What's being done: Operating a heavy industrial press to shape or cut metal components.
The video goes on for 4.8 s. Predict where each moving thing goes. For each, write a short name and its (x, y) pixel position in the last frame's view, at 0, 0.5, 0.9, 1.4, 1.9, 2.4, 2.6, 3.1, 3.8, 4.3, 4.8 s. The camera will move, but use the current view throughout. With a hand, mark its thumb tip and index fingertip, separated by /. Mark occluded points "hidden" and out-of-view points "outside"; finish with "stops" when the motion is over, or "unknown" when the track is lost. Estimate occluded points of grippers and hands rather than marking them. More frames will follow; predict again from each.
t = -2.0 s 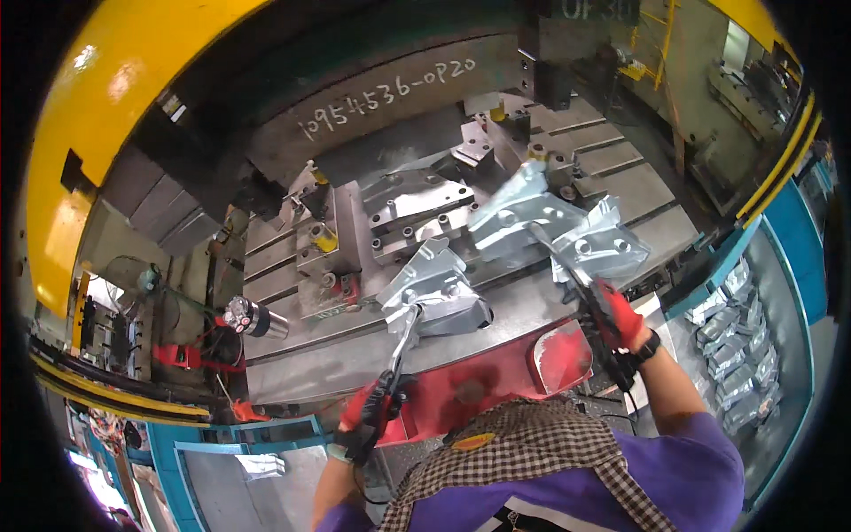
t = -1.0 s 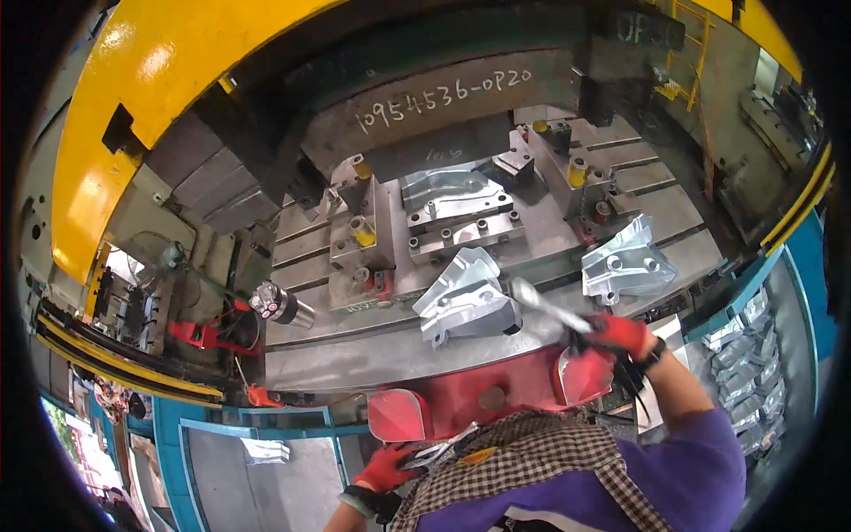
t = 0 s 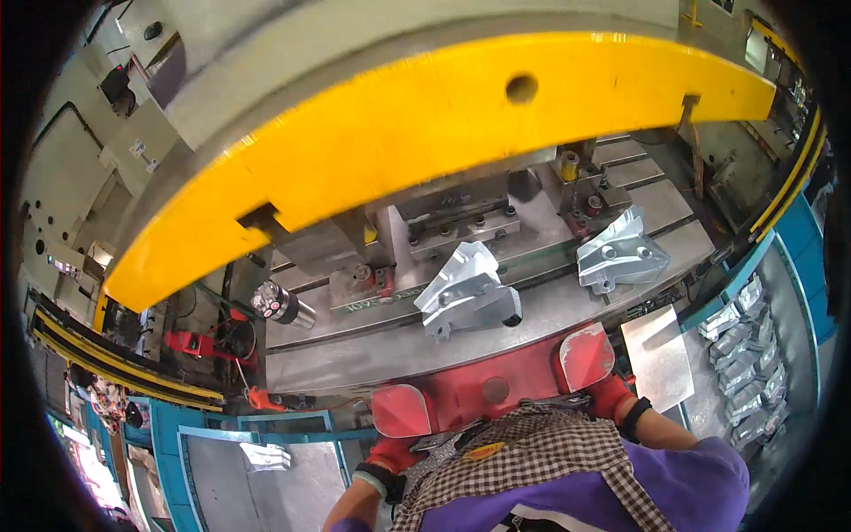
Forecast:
metal pickup wand: (436, 440) (451, 411) (424, 214) (436, 240) (434, 338) (419, 387) (443, 431) (437, 439) (435, 439) (436, 383) (431, 211)
metal pickup wand: (564, 400) (568, 388) (603, 315) (643, 294) (522, 231) (476, 204) (511, 228) (564, 408) (562, 402) (551, 378) (617, 322)
stamped silver metal bracket: (444, 191) (441, 191) (439, 192) (458, 191) (460, 282) stops
stamped silver metal bracket: (620, 255) (620, 255) (620, 255) (628, 251) (486, 192) (455, 187) stops
left hand: (428, 456)/(425, 431) (426, 432)/(429, 410) (413, 238)/(418, 237) (414, 275)/(426, 286) (422, 380)/(434, 378) (408, 431)/(417, 422) (426, 464)/(426, 442) (429, 454)/(423, 435) (430, 451)/(425, 430) (416, 405)/(417, 393) (427, 239)/(426, 230)
right hand: (582, 408)/(575, 380) (595, 405)/(585, 393) (625, 343)/(603, 349) (660, 316)/(648, 330) (556, 239)/(541, 254) (483, 216)/(494, 221) (539, 258)/(532, 255) (582, 418)/(578, 396) (577, 413)/(574, 394) (583, 395)/(572, 393) (632, 344)/(617, 348)

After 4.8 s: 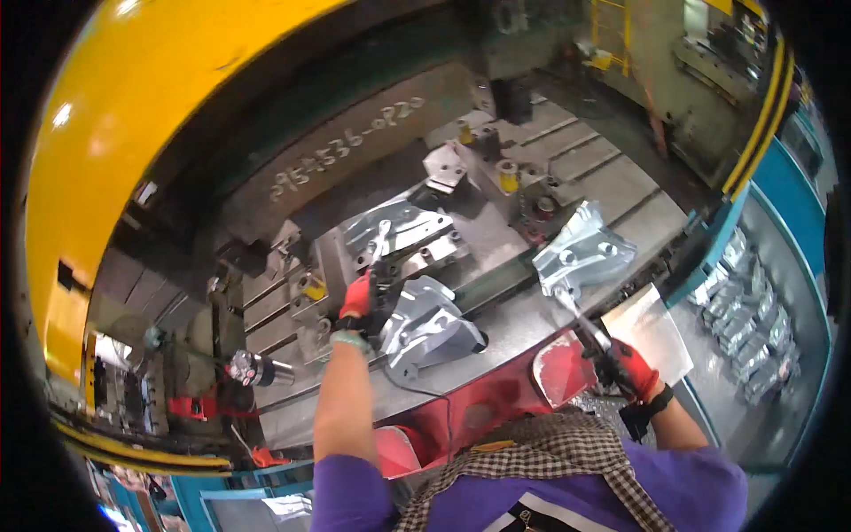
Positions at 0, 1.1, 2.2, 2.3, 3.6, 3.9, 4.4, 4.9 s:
metal pickup wand: (378, 250) (400, 401) (439, 474) (439, 474) (441, 463) (442, 470) (361, 260) (370, 282)
metal pickup wand: (588, 326) (416, 242) (481, 314) (497, 337) (539, 412) (551, 399) (555, 336) (606, 294)
stamped silver metal bracket: (392, 226) (417, 325) stops
stamped silver metal bracket: (584, 254) (390, 227) (390, 229) (390, 229) (390, 229) (390, 229) (373, 236) (387, 231)
left hand: (379, 280)/(378, 270) (401, 442)/(415, 436) (427, 493)/(418, 470) (426, 493)/(419, 470) (425, 482)/(419, 460) (432, 493)/(420, 476) (360, 293)/(364, 288) (363, 317)/(378, 311)
right hand: (608, 346)/(594, 352) (430, 244)/(432, 251) (504, 316)/(494, 304) (527, 347)/(515, 335) (566, 408)/(559, 395) (584, 408)/(576, 399) (576, 369)/(562, 363) (627, 316)/(619, 329)

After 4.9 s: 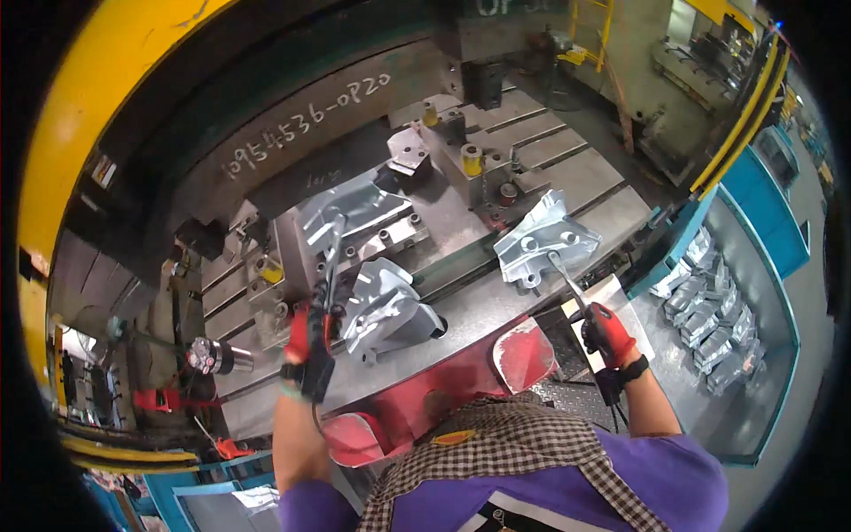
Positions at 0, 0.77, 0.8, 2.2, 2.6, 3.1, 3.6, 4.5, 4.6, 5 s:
metal pickup wand: (330, 263) (352, 385) (350, 391) (404, 445) (404, 445) (341, 310) (336, 224) (360, 376) (352, 392) (358, 414)
metal pickup wand: (570, 283) (380, 218) (379, 216) (506, 401) (505, 399) (506, 359) (568, 284) (376, 217) (373, 214) (375, 209)
stamped silver metal bracket: (348, 210) (380, 301) (380, 301) (380, 301) (380, 301) (380, 301) (380, 301) hidden hidden hidden
stamped silver metal bracket: (545, 242) (352, 201) (351, 200) (354, 210) (354, 210) (354, 210) (358, 204) (368, 294) stops
stamped silver metal bracket: hidden (547, 244) (547, 244) (547, 244) (547, 244) (547, 244) (549, 243) (355, 206) stops
left hand: (322, 300)/(337, 293) (355, 434)/(368, 422) (354, 440)/(366, 427) (392, 469)/(382, 448) (394, 467)/(383, 445) (333, 368)/(339, 345) (339, 255)/(352, 252) (355, 423)/(368, 416) (350, 435)/(364, 428) (357, 454)/(371, 448)
right hand: (592, 306)/(583, 319) (406, 225)/(404, 233) (397, 223)/(399, 229) (537, 395)/(522, 379) (535, 392)/(523, 380) (540, 377)/(529, 377) (594, 317)/(580, 316) (398, 220)/(398, 221) (392, 210)/(392, 221) (395, 207)/(393, 227)

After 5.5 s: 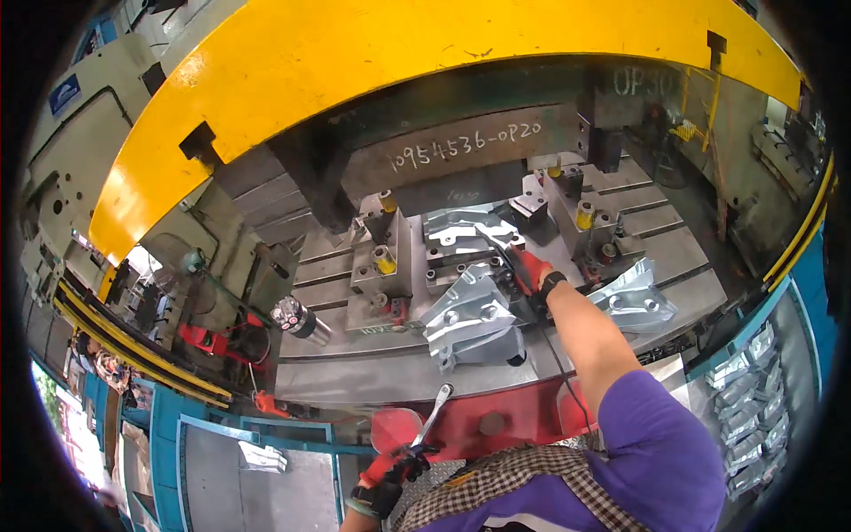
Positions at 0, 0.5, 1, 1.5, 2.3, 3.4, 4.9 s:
metal pickup wand: (429, 419) (436, 353) (459, 351) (457, 472) (438, 462) (455, 249) (418, 425)
metal pickup wand: (496, 246) (503, 246) (602, 343) (569, 442) (565, 444) (603, 381) (485, 242)
stamped silver metal bracket: (469, 227) (467, 229) (480, 233) (480, 233) (480, 233) (471, 227) (473, 317)
stamped silver metal bracket: (633, 299) (633, 299) (633, 299) (633, 299) (633, 299) (633, 299) (470, 227)
left hand: (413, 458)/(426, 452) (421, 392)/(442, 392) (444, 398)/(460, 389) (437, 491)/(438, 468) (417, 477)/(422, 452) (455, 264)/(460, 265) (404, 466)/(412, 453)
right hand: (508, 247)/(506, 268) (523, 253)/(512, 270) (620, 374)/(609, 378) (583, 454)/(576, 432) (581, 449)/(576, 426) (615, 414)/(600, 414) (495, 259)/(508, 257)

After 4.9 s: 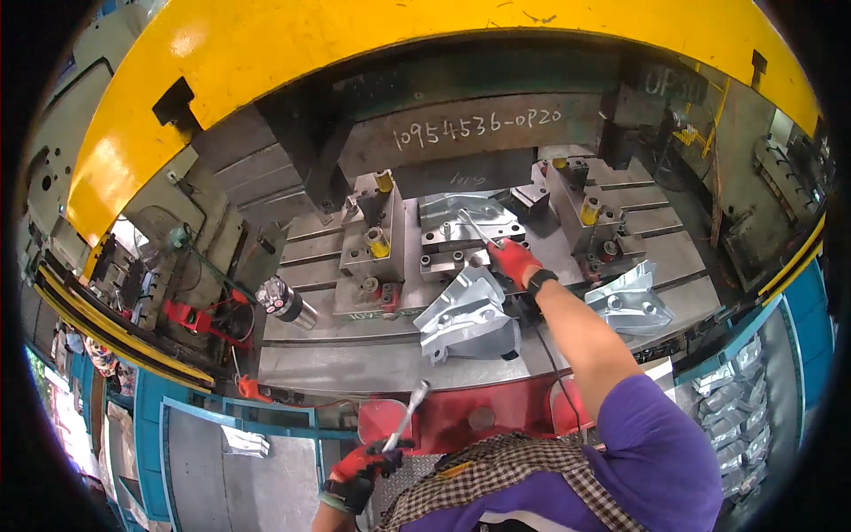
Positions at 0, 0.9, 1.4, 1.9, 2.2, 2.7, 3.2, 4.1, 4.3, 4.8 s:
metal pickup wand: (404, 419) (420, 453) (420, 453) (423, 366) (442, 234) (431, 280) (433, 355) (444, 411) (440, 416) (422, 457)
metal pickup wand: (479, 230) (548, 442) (547, 443) (547, 423) (580, 386) (637, 348) (536, 269) (490, 236) (493, 229) (554, 433)
stamped silver metal bracket: (465, 214) (483, 224) (483, 224) (483, 224) (465, 214) (486, 223) (469, 298) (470, 307) stops
stamped silver metal bracket: (628, 302) (628, 302) (628, 302) (628, 302) (628, 302) (628, 303) (522, 226) (475, 212) (484, 210) (482, 219)
left hand: (391, 462)/(398, 448) (396, 470)/(397, 447) (399, 467)/(398, 444) (403, 390)/(412, 378) (427, 256)/(428, 255) (414, 308)/(423, 311) (412, 390)/(424, 397) (414, 453)/(427, 440) (416, 455)/(427, 443) (403, 475)/(404, 451)
right hand: (488, 249)/(502, 247) (571, 449)/(564, 426) (569, 446)/(564, 428) (579, 444)/(569, 432) (600, 416)/(585, 415) (651, 372)/(636, 382) (567, 282)/(553, 288) (503, 251)/(496, 263) (493, 242)/(494, 256) (585, 438)/(572, 422)

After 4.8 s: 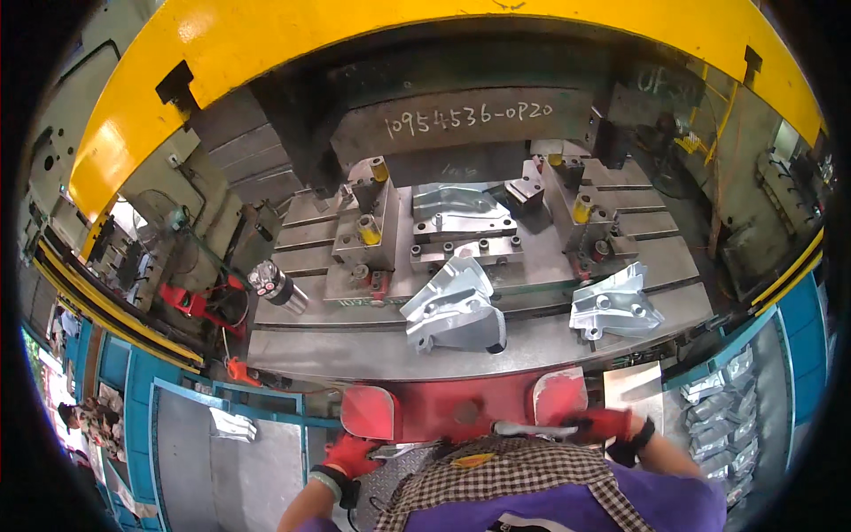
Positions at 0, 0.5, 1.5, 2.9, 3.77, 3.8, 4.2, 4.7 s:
metal pickup wand: (403, 448) (406, 446) (405, 346) (411, 351) (426, 365) (425, 369) (406, 452) (406, 445)
metal pickup wand: (535, 430) (532, 435) (536, 417) (521, 270) (489, 216) (486, 218) (537, 433) hidden
stamped silver metal bracket: (460, 205) (460, 205) (460, 205) (449, 290) (449, 300) stops
stamped silver metal bracket: (614, 303) (614, 303) (614, 303) (508, 220) (459, 209) stops
left hand: (383, 465)/(386, 442) (381, 461)/(383, 438) (379, 366)/(390, 364) (385, 378)/(401, 386) (396, 402)/(408, 395) (392, 407)/(403, 398) (382, 472)/(385, 447) (388, 457)/(393, 434)
right hand: (566, 436)/(553, 419) (554, 442)/(547, 417) (561, 440)/(554, 424) (546, 279)/(530, 288) (510, 224)/(513, 233) (508, 228)/(512, 234) (570, 438)/(557, 424) (555, 434)/(550, 410)

